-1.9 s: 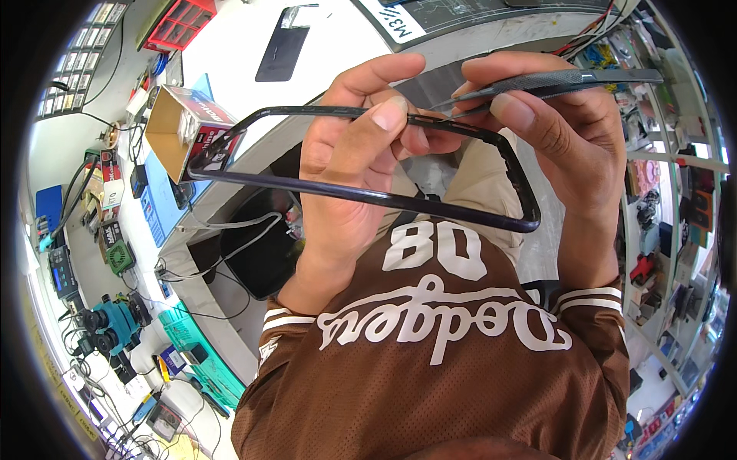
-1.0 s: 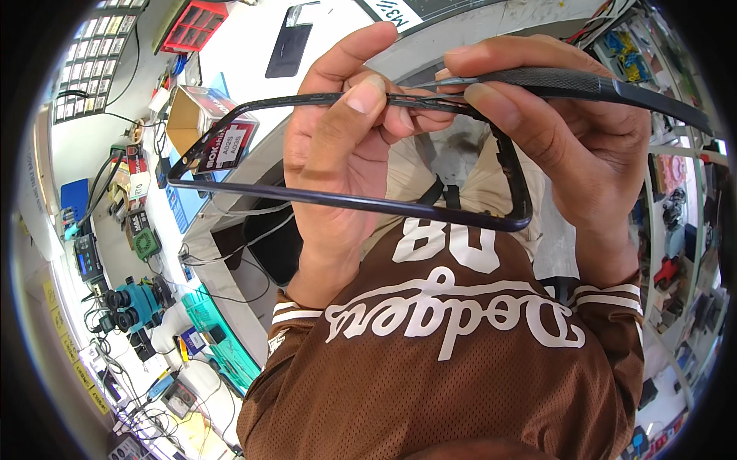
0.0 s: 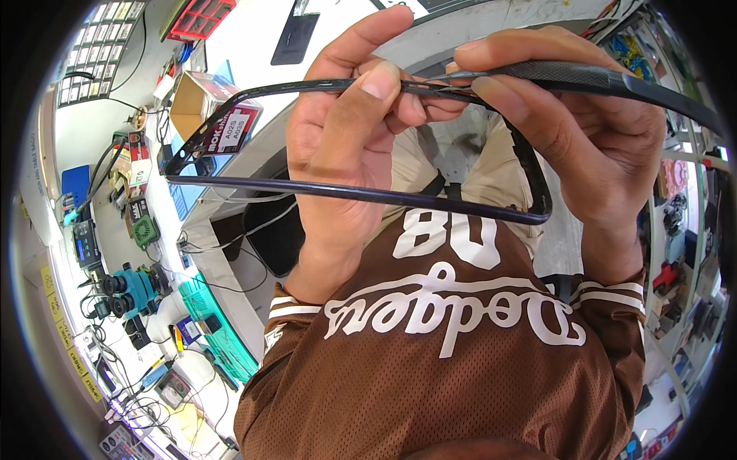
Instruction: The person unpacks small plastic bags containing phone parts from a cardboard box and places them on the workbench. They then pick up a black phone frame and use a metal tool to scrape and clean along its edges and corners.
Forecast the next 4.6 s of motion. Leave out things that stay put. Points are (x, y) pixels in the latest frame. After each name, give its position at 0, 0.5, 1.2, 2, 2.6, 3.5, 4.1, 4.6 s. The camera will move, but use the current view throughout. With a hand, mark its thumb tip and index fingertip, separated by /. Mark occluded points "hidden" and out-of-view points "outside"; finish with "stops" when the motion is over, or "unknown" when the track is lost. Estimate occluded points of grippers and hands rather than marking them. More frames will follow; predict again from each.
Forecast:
black phone frame: (362, 141) (356, 138) (351, 146) (348, 158) (349, 153) (334, 150) (327, 178) (325, 176)
metal tweezers: (576, 77) (567, 78) (558, 77) (577, 82) (565, 71) (569, 72) (532, 64) (530, 62)
left hand: (361, 73)/(381, 22) (362, 63)/(374, 23) (351, 72)/(365, 21) (338, 85)/(358, 20) (345, 65)/(353, 24) (267, 86)/(359, 20) (270, 92)/(363, 24) (271, 88)/(363, 28)
right hand: (510, 102)/(486, 72) (500, 92)/(474, 66) (489, 97)/(463, 66) (511, 109)/(483, 66) (493, 97)/(468, 58) (491, 99)/(457, 73) (454, 109)/(418, 68) (452, 97)/(416, 66)

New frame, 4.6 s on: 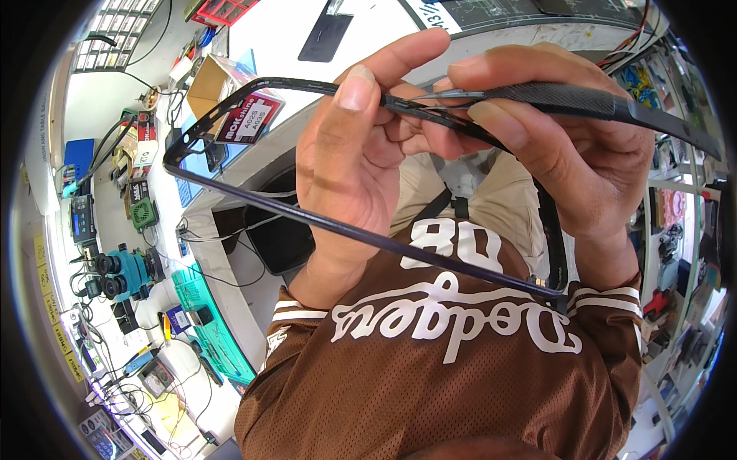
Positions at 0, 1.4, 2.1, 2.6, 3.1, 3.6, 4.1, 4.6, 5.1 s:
metal tweezers: (573, 100) (586, 107) (583, 105) (583, 103) (580, 105) (589, 118) (592, 124) (590, 121) (576, 110)
left hand: (331, 81)/(418, 39) (360, 85)/(433, 44) (343, 82)/(429, 38) (351, 77)/(428, 36) (346, 70)/(431, 38) (353, 77)/(433, 42) (361, 82)/(434, 46) (360, 86)/(431, 45) (358, 82)/(429, 42)
right hand: (503, 119)/(475, 86) (528, 128)/(500, 78) (523, 119)/(488, 93) (525, 118)/(496, 81) (518, 120)/(480, 75) (522, 138)/(488, 89) (519, 143)/(492, 103) (518, 143)/(491, 105) (510, 129)/(479, 92)

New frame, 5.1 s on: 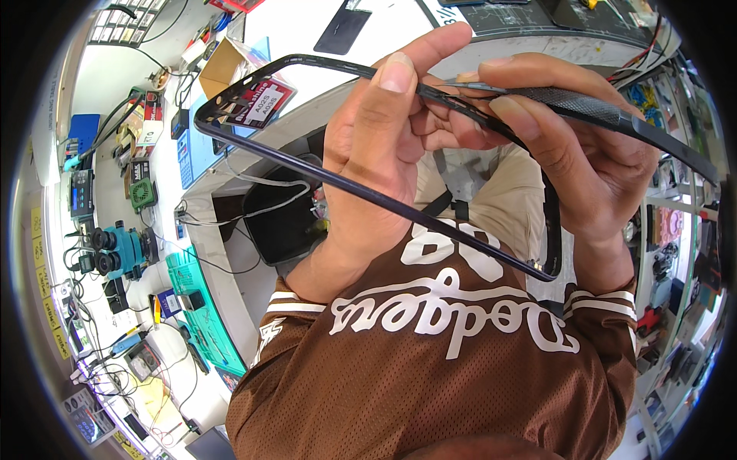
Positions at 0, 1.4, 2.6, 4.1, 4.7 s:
black phone frame: (382, 151) (385, 151) (378, 147) (343, 134) (348, 133)
metal tweezers: (585, 107) (580, 90) (577, 100) (553, 84) (569, 70)
left hand: (385, 64)/(450, 39) (384, 66)/(449, 41) (373, 62)/(442, 38) (309, 94)/(342, 69) (307, 87)/(346, 58)
right hand: (524, 120)/(498, 84) (532, 102)/(505, 72) (520, 121)/(494, 75) (532, 62)/(542, 58) (554, 46)/(558, 49)

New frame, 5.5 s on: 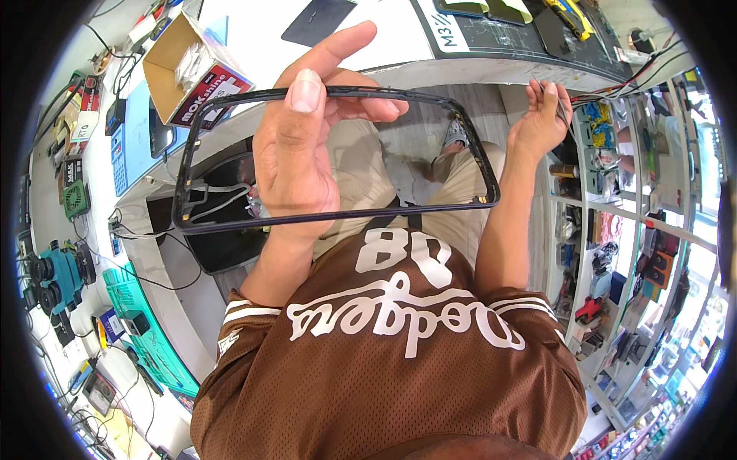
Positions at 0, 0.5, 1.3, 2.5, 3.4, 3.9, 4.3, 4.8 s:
black phone frame: (336, 158) (346, 164) (348, 220) (345, 189) (350, 194) (345, 193) (348, 195) (349, 198)
metal tweezers: (558, 107) (571, 127) (571, 154) (578, 164) (578, 149) (575, 150) (583, 152) (582, 158)
left hand: (299, 78)/(362, 39) (311, 69)/(376, 32) (283, 111)/(377, 17) (289, 94)/(362, 30) (296, 98)/(377, 29) (294, 89)/(359, 37) (297, 93)/(363, 36) (292, 82)/(359, 31)
right hand: (554, 88)/(558, 88) (544, 129)/(535, 86) (517, 162)/(526, 130) (524, 158)/(539, 124) (523, 142)/(524, 107) (518, 145)/(528, 110) (534, 148)/(536, 117) (530, 154)/(540, 118)

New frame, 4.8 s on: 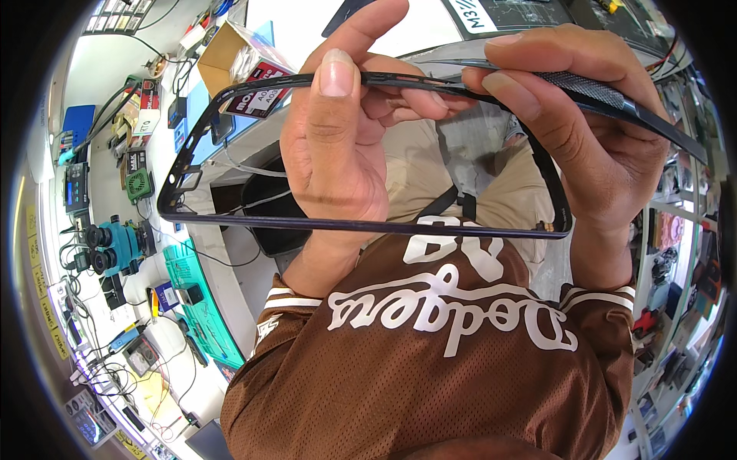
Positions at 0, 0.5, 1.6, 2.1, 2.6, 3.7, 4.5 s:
black phone frame: (366, 155) (371, 149) (373, 149) (373, 147) (373, 144) (373, 153) (376, 139)
metal tweezers: (578, 87) (573, 90) (559, 69) (551, 52) (554, 50) (555, 73) (555, 63)
left hand: (299, 59)/(365, 17) (298, 51)/(369, 13) (293, 55)/(358, 18) (309, 51)/(369, 23) (305, 49)/(372, 16) (317, 63)/(378, 25) (325, 48)/(373, 15)
right hand: (522, 92)/(520, 53) (508, 92)/(513, 56) (512, 78)/(501, 38) (473, 68)/(459, 17) (473, 68)/(470, 20) (464, 97)/(458, 47) (465, 74)/(461, 35)

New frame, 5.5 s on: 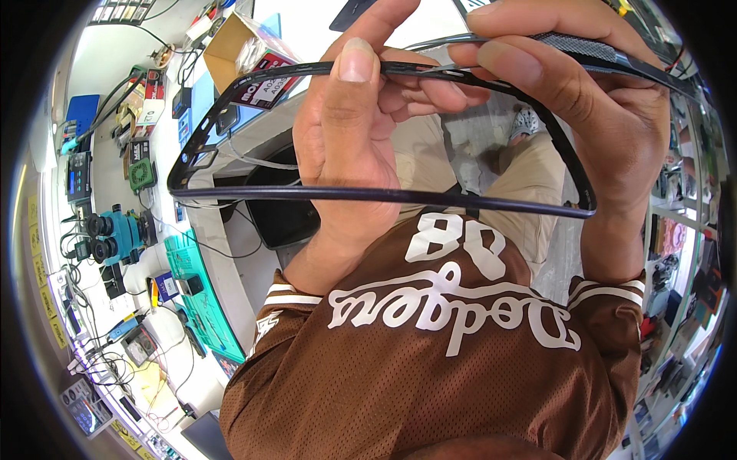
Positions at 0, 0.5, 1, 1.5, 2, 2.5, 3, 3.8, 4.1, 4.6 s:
black phone frame: (382, 136) (381, 138) (315, 129) (338, 127) (336, 127) (334, 126) (336, 133) (357, 130) (370, 123) (391, 113)
metal tweezers: (567, 48) (560, 45) (614, 88) (578, 96) (584, 75) (589, 94) (576, 120) (578, 74) (578, 74) (573, 77)
left hand: (318, 39)/(380, 11) (334, 52)/(386, 13) (276, 92)/(311, 50) (304, 85)/(337, 54) unknown
right hand: (487, 61)/(471, 18) (487, 63)/(471, 17) (598, 65)/(598, 50) (571, 91)/(552, 72) (568, 77)/(556, 68) (577, 92)/(566, 77) (561, 107)/(564, 93) (567, 64)/(569, 52) (572, 67)/(570, 55) (561, 74)/(559, 63)

